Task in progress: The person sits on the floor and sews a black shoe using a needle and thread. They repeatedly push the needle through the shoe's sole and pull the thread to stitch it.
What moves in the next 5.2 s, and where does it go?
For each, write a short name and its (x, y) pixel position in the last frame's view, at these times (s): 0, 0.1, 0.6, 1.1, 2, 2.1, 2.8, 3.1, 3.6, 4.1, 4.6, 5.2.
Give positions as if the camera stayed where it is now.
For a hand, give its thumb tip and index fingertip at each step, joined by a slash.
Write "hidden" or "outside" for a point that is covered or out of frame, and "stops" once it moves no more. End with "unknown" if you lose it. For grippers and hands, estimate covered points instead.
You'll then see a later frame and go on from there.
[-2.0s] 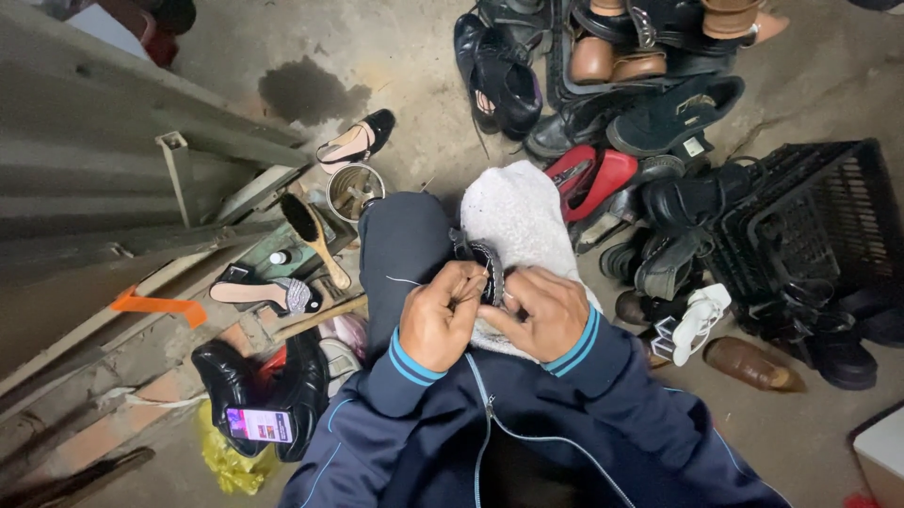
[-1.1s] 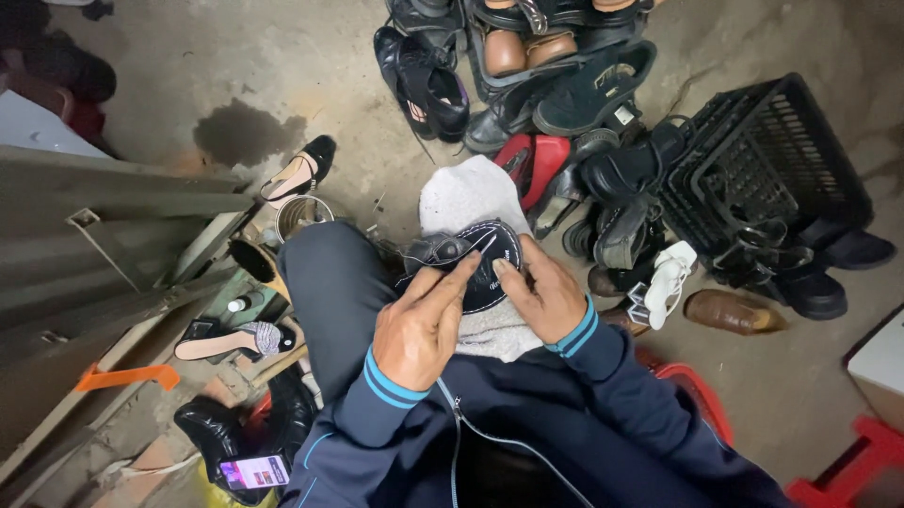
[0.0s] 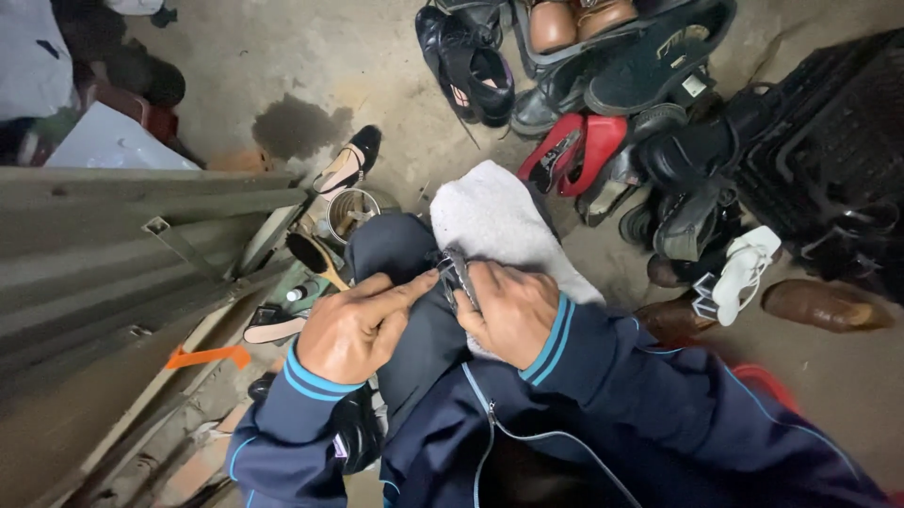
black sandal with white stitching: (458, 279) (454, 279) (453, 283) (440, 305) (442, 305) (441, 307) (440, 302) (440, 302) (440, 302) (450, 276) (444, 297) (441, 298)
sewing awl needle: (438, 271) (438, 270) (441, 276) (408, 291) (414, 287) (414, 293) (384, 309) (379, 318) (403, 310) (428, 338) (411, 284) (315, 366)
white thread: (444, 264) (444, 264) (460, 264) (478, 263) (444, 277) (445, 282) (401, 302) (464, 283) (421, 284) (438, 297) (475, 263) (377, 314)
left hand: (399, 301)/(434, 281) (396, 299)/(432, 281) (417, 298)/(442, 282) (396, 305)/(413, 288) (413, 291)/(419, 288) (420, 303)/(419, 289) (388, 316)/(391, 328) (391, 318)/(394, 330) (419, 300)/(422, 297) (451, 327)/(428, 362) (424, 277)/(412, 266) (338, 354)/(347, 369)
right hand: (456, 290)/(477, 286) (455, 292)/(471, 281) (452, 301)/(475, 292) (523, 251)/(527, 233) (464, 290)/(441, 256) (467, 288)/(441, 251) (480, 318)/(456, 326) (521, 298)/(516, 270) (461, 322)/(484, 320) (464, 290)/(456, 242) (540, 256)/(530, 222) (479, 273)/(499, 291)

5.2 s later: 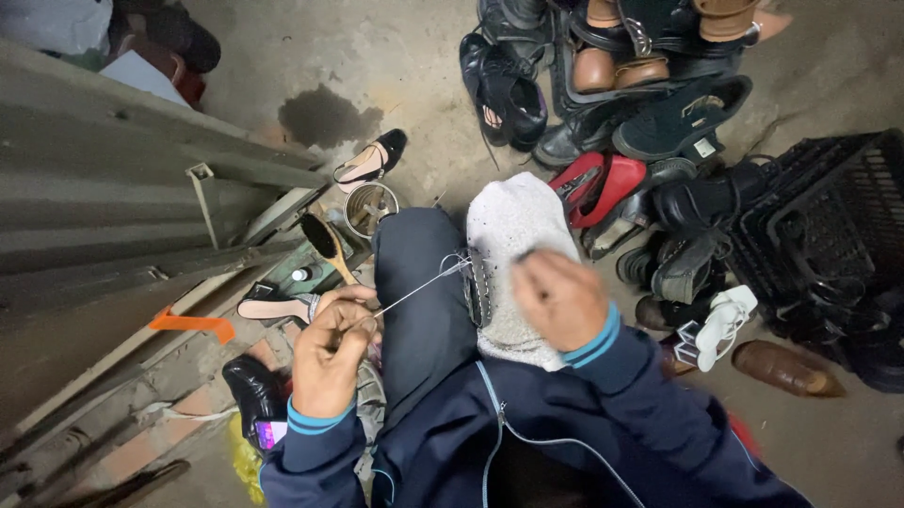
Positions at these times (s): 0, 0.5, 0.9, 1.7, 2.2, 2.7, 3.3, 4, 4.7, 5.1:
black sandal with white stitching: (476, 288) (476, 288) (480, 281) (492, 282) (536, 270) (538, 263) (531, 270) (487, 279) (460, 338) (452, 305)
sewing awl needle: (343, 333) (437, 287) (423, 285) (434, 287) (525, 263) (539, 265) (535, 263) (478, 267) (434, 320) (428, 279)
white thread: (417, 289) (465, 262) (485, 266) (420, 279) (543, 246) (543, 246) (543, 246) hidden hidden hidden
left hand: (367, 325)/(374, 341) (459, 279)/(460, 265) (458, 277)/(470, 267) (473, 279)/(482, 267) (516, 287)/(529, 250) (531, 288)/(550, 266) (508, 293)/(534, 272) (456, 291)/(480, 277) (415, 346)/(442, 316) (413, 292)/(431, 277)
right hand: (515, 269)/(530, 289) (572, 269)/(560, 302) (473, 315)/(498, 280) (480, 301)/(514, 308) (561, 268)/(567, 291) (564, 262)/(565, 284) (531, 279)/(554, 280) (480, 290)/(502, 284) (457, 345)/(483, 342) (442, 318)/(467, 304)

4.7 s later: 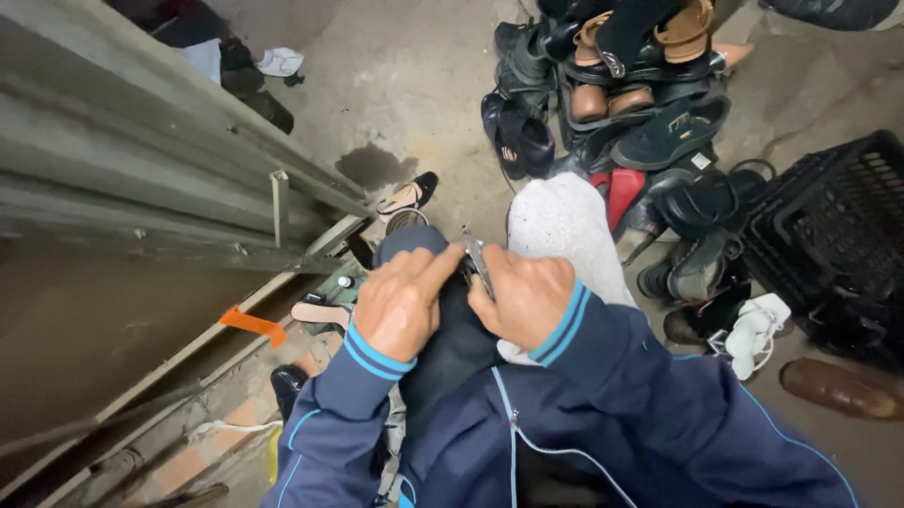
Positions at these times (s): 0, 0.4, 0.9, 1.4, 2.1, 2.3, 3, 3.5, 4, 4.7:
black sandal with white stitching: (476, 268) (470, 250) (474, 242) (474, 231) (474, 233) (472, 223) (466, 234) (466, 234) (478, 232) (486, 239)
sewing awl needle: (455, 254) (451, 232) (447, 208) (450, 198) (444, 212) (404, 228) (429, 224) (422, 223) (458, 217) (461, 209)
white thread: hidden hidden (498, 183) (491, 154) (475, 180) (440, 199) (548, 186) (441, 189) (463, 207) (475, 201)
left hand: (439, 275)/(462, 253) (439, 242)/(453, 231) (430, 214)/(445, 206) (439, 204)/(449, 197) (453, 219)/(441, 217) (421, 229)/(388, 243) (418, 217)/(436, 246) (432, 226)/(425, 241) (458, 224)/(460, 235) (469, 208)/(457, 198)
right hand: (474, 275)/(496, 276) (462, 257)/(483, 252) (529, 196)/(524, 186) (505, 179)/(495, 194) (489, 200)/(473, 164) (484, 197)/(474, 171) (683, 172)/(718, 216) (503, 175)/(509, 145) (475, 222)/(475, 181) (495, 214)/(486, 184)

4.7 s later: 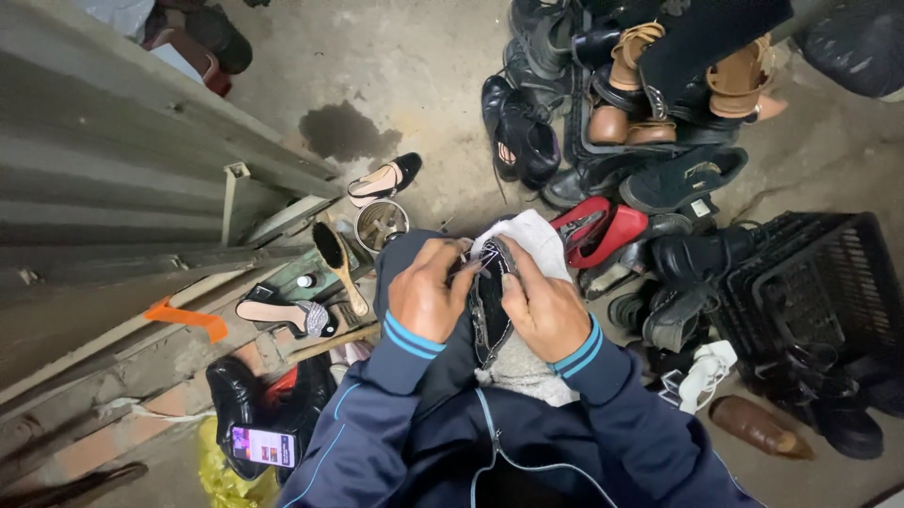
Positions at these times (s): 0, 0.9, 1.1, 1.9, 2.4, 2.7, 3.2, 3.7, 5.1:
black sandal with white stitching: (490, 301) (479, 309) (479, 309) (489, 302) (502, 296) (519, 297) (524, 294) (524, 292) (504, 300)
sewing awl needle: (468, 264) (342, 316) (411, 293) (459, 295) (476, 291) (488, 287) (527, 278) (530, 275) (502, 263)
white thread: (484, 255) (463, 262) (463, 261) (509, 263) (498, 270) (514, 272) (533, 266) (533, 266) hidden
left hand: (477, 265)/(464, 249) (365, 304)/(357, 296) (442, 283)/(434, 252) (475, 282)/(487, 268) (486, 279)/(498, 267) (486, 296)/(495, 273) (516, 301)/(529, 276) (515, 300)/(532, 276) (479, 271)/(507, 263)
right hand: (508, 281)/(500, 237) (587, 262)/(599, 253) (519, 272)/(528, 236) (522, 300)/(520, 241) (499, 311)/(541, 322) (536, 293)/(553, 289) (539, 282)/(548, 294) (539, 282)/(548, 292) (500, 288)/(518, 280)

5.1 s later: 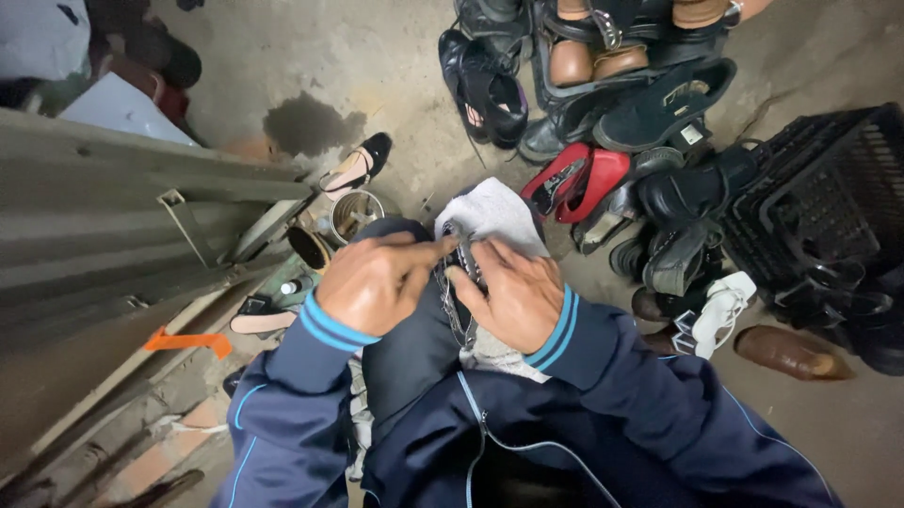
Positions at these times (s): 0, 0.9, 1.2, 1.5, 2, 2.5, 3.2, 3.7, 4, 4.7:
black sandal with white stitching: (459, 285) (444, 292) (441, 288) (434, 288) (439, 291) (439, 291) (433, 286) (443, 288) stops
sewing awl needle: (449, 247) (416, 264) (418, 253) (401, 261) (389, 272) (393, 287) (404, 301) (415, 257) (410, 260) (349, 310)
white thread: hidden (446, 263) (440, 248) (429, 249) (414, 271) (410, 268) (425, 269) (450, 260) (445, 255) (397, 268)
left hand: (424, 260)/(456, 246) (409, 268)/(416, 266) (408, 257)/(415, 263) (406, 268)/(394, 274) (390, 281)/(379, 296) (413, 274)/(409, 276) (419, 286)/(414, 315) (419, 259)/(412, 258) (420, 251)/(424, 250) (374, 300)/(369, 281)
right hand: (450, 274)/(475, 260) (477, 274)/(463, 276) (459, 256)/(439, 232) (458, 256)/(440, 220) (478, 291)/(461, 285) (465, 309)/(495, 321) (423, 295)/(461, 308) (452, 288)/(491, 306) (452, 288)/(490, 306) (521, 234)/(529, 203)

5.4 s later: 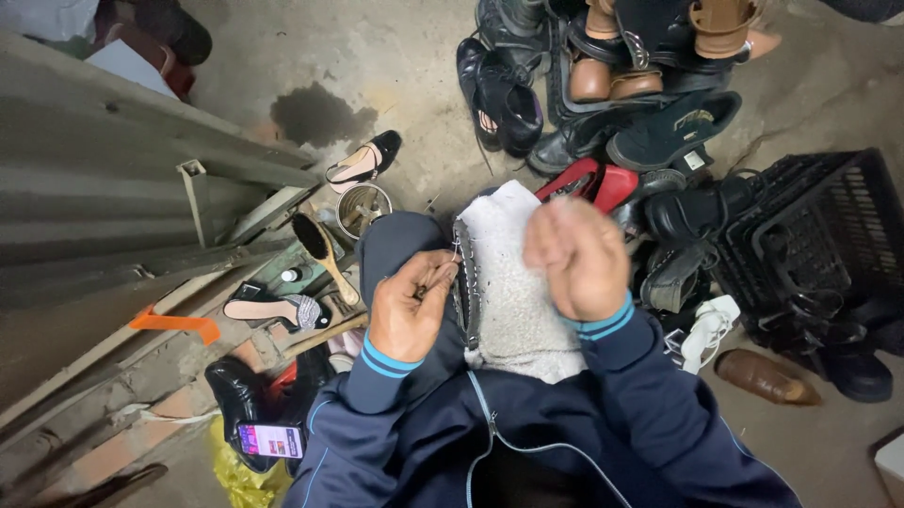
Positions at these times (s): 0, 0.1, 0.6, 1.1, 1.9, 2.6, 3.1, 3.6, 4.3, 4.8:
black sandal with white stitching: (466, 282) (467, 283) (478, 280) (498, 279) (506, 264) (509, 264) (471, 276) stops
sewing awl needle: (428, 286) (429, 284) (452, 294) (448, 251) (513, 238) (509, 241) (454, 248) stops
white thread: (487, 243) (505, 237) (470, 260) (493, 254) (522, 229) (522, 229) (522, 229) (479, 232) (467, 237) (477, 232)
left hand: (448, 269)/(457, 261) (452, 270)/(459, 261) (463, 269)/(475, 262) (444, 283)/(451, 257) (498, 273)/(514, 246) (486, 273)/(514, 247) (418, 263)/(453, 249) (428, 265)/(448, 250) (437, 253)/(443, 246) (442, 249)/(445, 252)
right hand: (562, 207)/(568, 252) (593, 187)/(588, 236) (470, 295)/(509, 292) (531, 265)/(555, 285) (531, 247)/(552, 268) (514, 259)/(541, 266) (464, 269)/(483, 265) (537, 239)/(531, 256) (472, 251)/(473, 233) (500, 249)/(485, 237)

